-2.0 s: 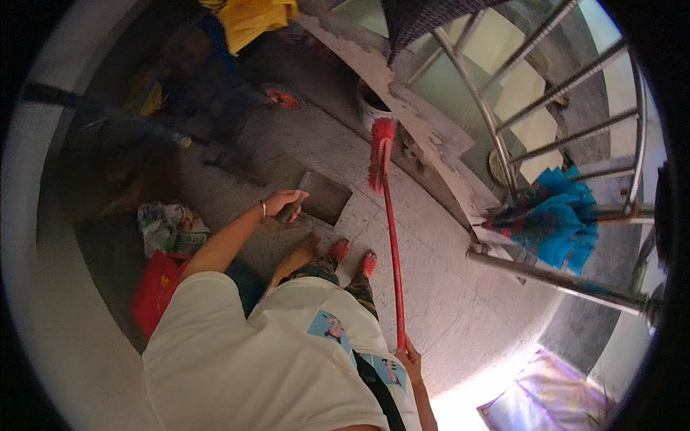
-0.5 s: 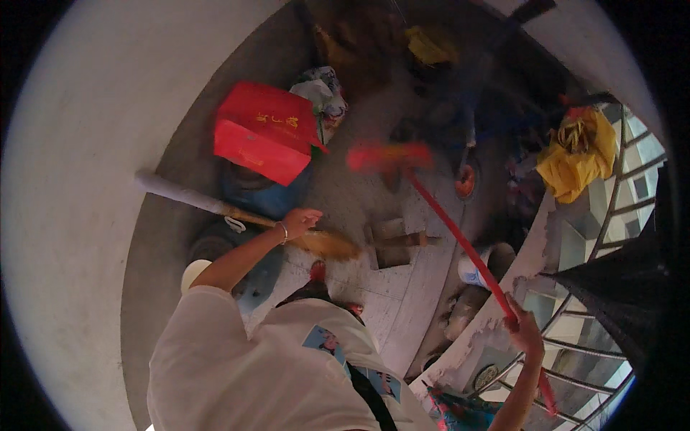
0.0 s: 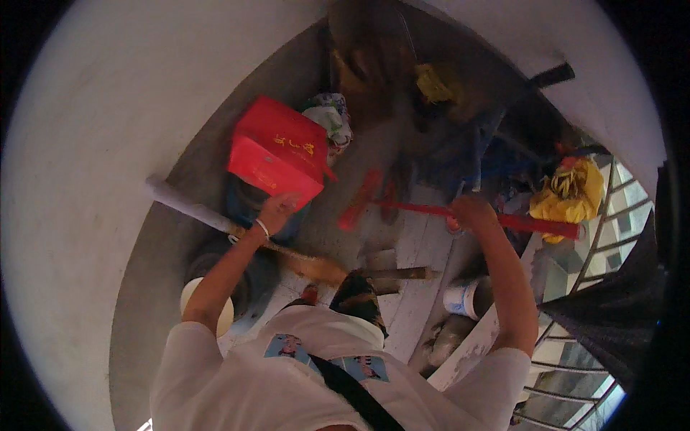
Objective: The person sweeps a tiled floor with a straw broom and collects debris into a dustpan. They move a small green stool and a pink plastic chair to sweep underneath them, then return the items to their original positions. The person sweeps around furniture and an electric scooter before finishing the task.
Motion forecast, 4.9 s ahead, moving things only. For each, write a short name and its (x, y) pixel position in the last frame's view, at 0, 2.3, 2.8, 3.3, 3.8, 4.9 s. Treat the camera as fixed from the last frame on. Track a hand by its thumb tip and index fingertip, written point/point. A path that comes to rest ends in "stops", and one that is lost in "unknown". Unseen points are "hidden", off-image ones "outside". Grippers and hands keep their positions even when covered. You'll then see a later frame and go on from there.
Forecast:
red plastic broom: (431, 210) (301, 115) (301, 115) (301, 115) hidden hidden
metal dustpan with long wooden handle: (381, 272) (381, 272) (381, 272) (381, 272) (381, 272) (343, 197)
straw broom with yellow woven handle: hidden (357, 86) (365, 81) (329, 174) (372, 209) (193, 349)
left hand: (292, 205)/(297, 196) (180, 41)/(187, 27) (195, 48)/(208, 30) (332, 195)/(336, 189) (345, 252)/(359, 239) (341, 126)/(349, 132)
right hand: (456, 216)/(454, 209) (354, 82)/(348, 84) (365, 156)/(375, 145) (359, 334)/(378, 307) (368, 340)/(396, 328) (160, 283)/(158, 278)

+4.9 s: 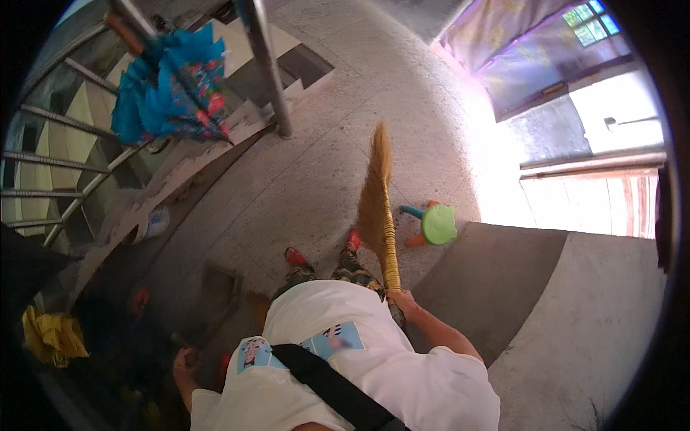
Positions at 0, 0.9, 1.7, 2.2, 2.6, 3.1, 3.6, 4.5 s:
metal dustpan with long wooden handle: (220, 291) (314, 181) (396, 129) (392, 133) (389, 123) (390, 124) (385, 126) (391, 103)
straw broom with yellow woven handle: (384, 221) (476, 202) (504, 193) (527, 178) (522, 163) (499, 93) (470, 73) (423, 14)
left hand: (195, 354)/(191, 347) (298, 200)/(292, 213) (428, 110)/(425, 107) (441, 88)/(439, 88) (440, 82)/(441, 85) (434, 84)/(436, 87) (425, 84)/(429, 90) (452, 74)/(458, 76)
right hand: (386, 293)/(388, 297) (463, 251)/(458, 255) (480, 200)/(479, 205) (517, 199)/(518, 199) (508, 162)/(506, 167) (508, 126)/(507, 122) (465, 89)/(468, 90) (435, 29)/(434, 32)

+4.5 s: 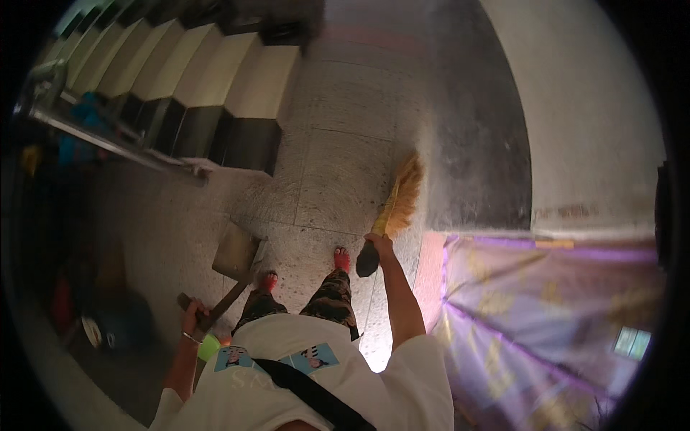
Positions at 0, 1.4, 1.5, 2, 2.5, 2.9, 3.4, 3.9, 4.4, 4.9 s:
metal dustpan with long wooden handle: (237, 252) (250, 334) (252, 338) (256, 341) (253, 343) (252, 350) (255, 353) (266, 348) stops
straw broom with yellow woven handle: (392, 205) (257, 279) (266, 265) (249, 218) (203, 231) (178, 247) (166, 272) (163, 272) (177, 310) (191, 316)
left hand: (199, 299)/(198, 306) (264, 358)/(266, 361) (266, 362)/(269, 364) (269, 365)/(272, 368) (274, 364)/(277, 365) (275, 361)/(278, 362) (285, 365)/(288, 365) (293, 363)/(296, 363) (297, 368)/(300, 367) (301, 372)/(305, 370)
right hand: (373, 236)/(379, 236) (294, 274)/(295, 272) (306, 260)/(307, 258) (279, 229)/(282, 224) (228, 233)/(232, 232) (201, 244)/(205, 242) (183, 267)/(187, 264) (181, 268)/(184, 265) (192, 302)/(197, 300) (207, 315)/(207, 308)

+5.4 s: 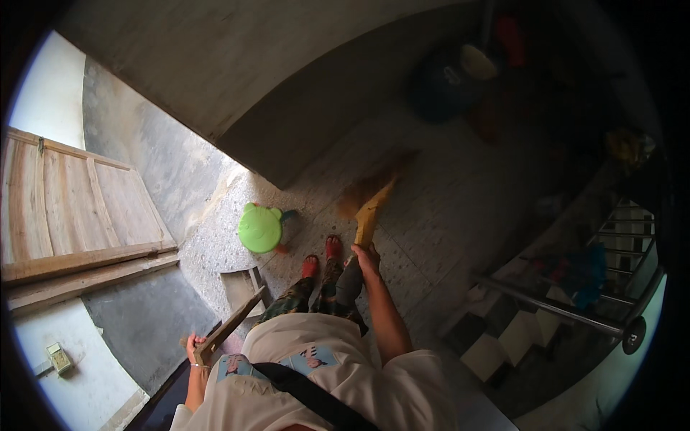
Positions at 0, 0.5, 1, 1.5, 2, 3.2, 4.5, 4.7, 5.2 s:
metal dustpan with long wooden handle: (244, 291) (246, 288) (238, 287) (232, 292) (222, 293) (234, 275) (273, 307) (302, 321) (317, 351)
straw broom with yellow woven handle: (370, 210) (401, 158) (409, 279) (372, 259) (378, 273) (368, 300) (393, 363) (432, 377) (413, 401)
left hand: (191, 332)/(193, 340) (175, 337)/(178, 344) (173, 319)/(174, 327) (174, 319)/(174, 326) (164, 316)/(164, 321) (163, 289)/(162, 295) (180, 293)/(175, 304) (192, 316)/(184, 324) (207, 344)/(201, 345)
right hand: (358, 244)/(365, 239) (410, 183)/(405, 190) (389, 309)/(383, 310) (353, 298)/(355, 293) (362, 320)/(363, 314) (343, 333)/(347, 326) (354, 386)/(362, 379) (385, 405)/(393, 397) (376, 418)/(370, 408)

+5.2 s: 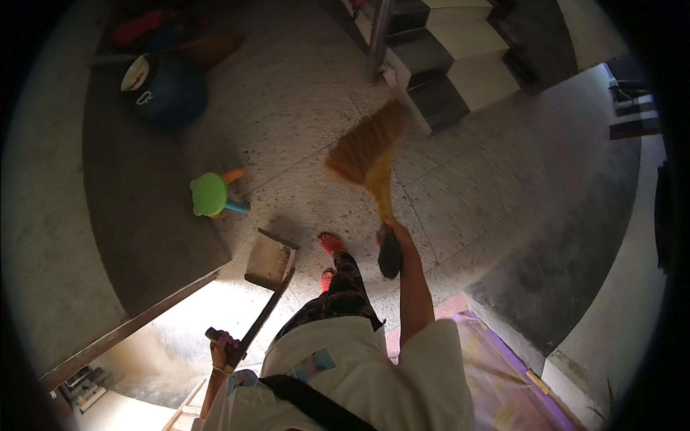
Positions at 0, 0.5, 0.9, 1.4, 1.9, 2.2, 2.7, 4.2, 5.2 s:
metal dustpan with long wooden handle: (271, 261) (278, 299) (291, 311) (344, 295) (426, 249) (463, 224) (504, 196) (600, 99) (587, 76)
straw broom with yellow woven handle: (377, 172) (395, 254) (362, 278) (514, 245) (499, 226) (529, 203) (507, 188) (554, 127) (561, 187)
left hand: (227, 337)/(226, 341) (234, 339)/(233, 345) (235, 337)/(235, 343) (288, 341)/(286, 349) (369, 291)/(366, 296) (425, 259)/(420, 262) (487, 242)/(479, 243) (604, 96)/(600, 94) (583, 60)/(580, 57)
right hand: (388, 217)/(382, 221) (388, 315)/(387, 307) (376, 323)/(377, 309) (504, 280)/(510, 272) (507, 266)/(501, 260) (522, 239)/(522, 234) (518, 230)/(514, 222) (560, 149)/(555, 151) (565, 195)/(564, 190)

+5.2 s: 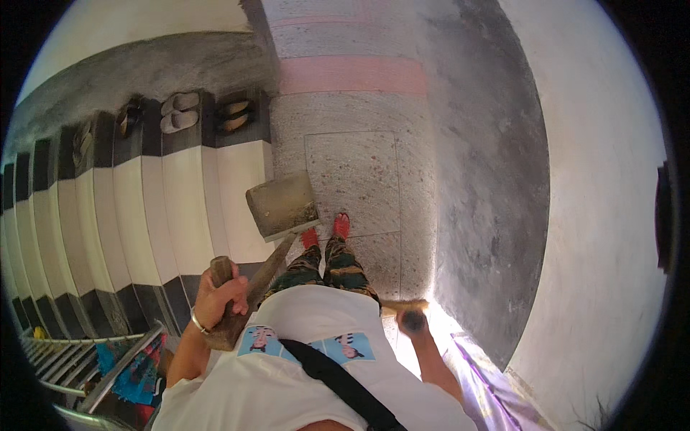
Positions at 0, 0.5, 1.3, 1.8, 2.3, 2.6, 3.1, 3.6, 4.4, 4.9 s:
metal dustpan with long wooden handle: (282, 206) (312, 141) (318, 68) (321, 29) (349, 27) (363, 15) (355, 19) (336, 52) (334, 48) (339, 9)
straw broom with yellow woven handle: (403, 307) (378, 117) (355, 60) (420, 49) outside (407, 15) outside (375, 33) outside outside
left hand: (244, 279)/(236, 279) (247, 223)/(237, 224) (265, 117)/(255, 124) (295, 58)/(286, 63) (337, 47)/(331, 51) (355, 33)/(351, 37) (355, 43)/(352, 49) (342, 79)/(343, 85) (343, 71)/(346, 76) (349, 22)/(355, 23)
right hand: (415, 306)/(407, 311) (356, 115)/(345, 122) (348, 82)/(344, 92) (405, 73)/(408, 76) (422, 17)/(420, 25) (395, 30)/(396, 34) (418, 16)/(410, 11) (426, 35)/(415, 34) outside outside

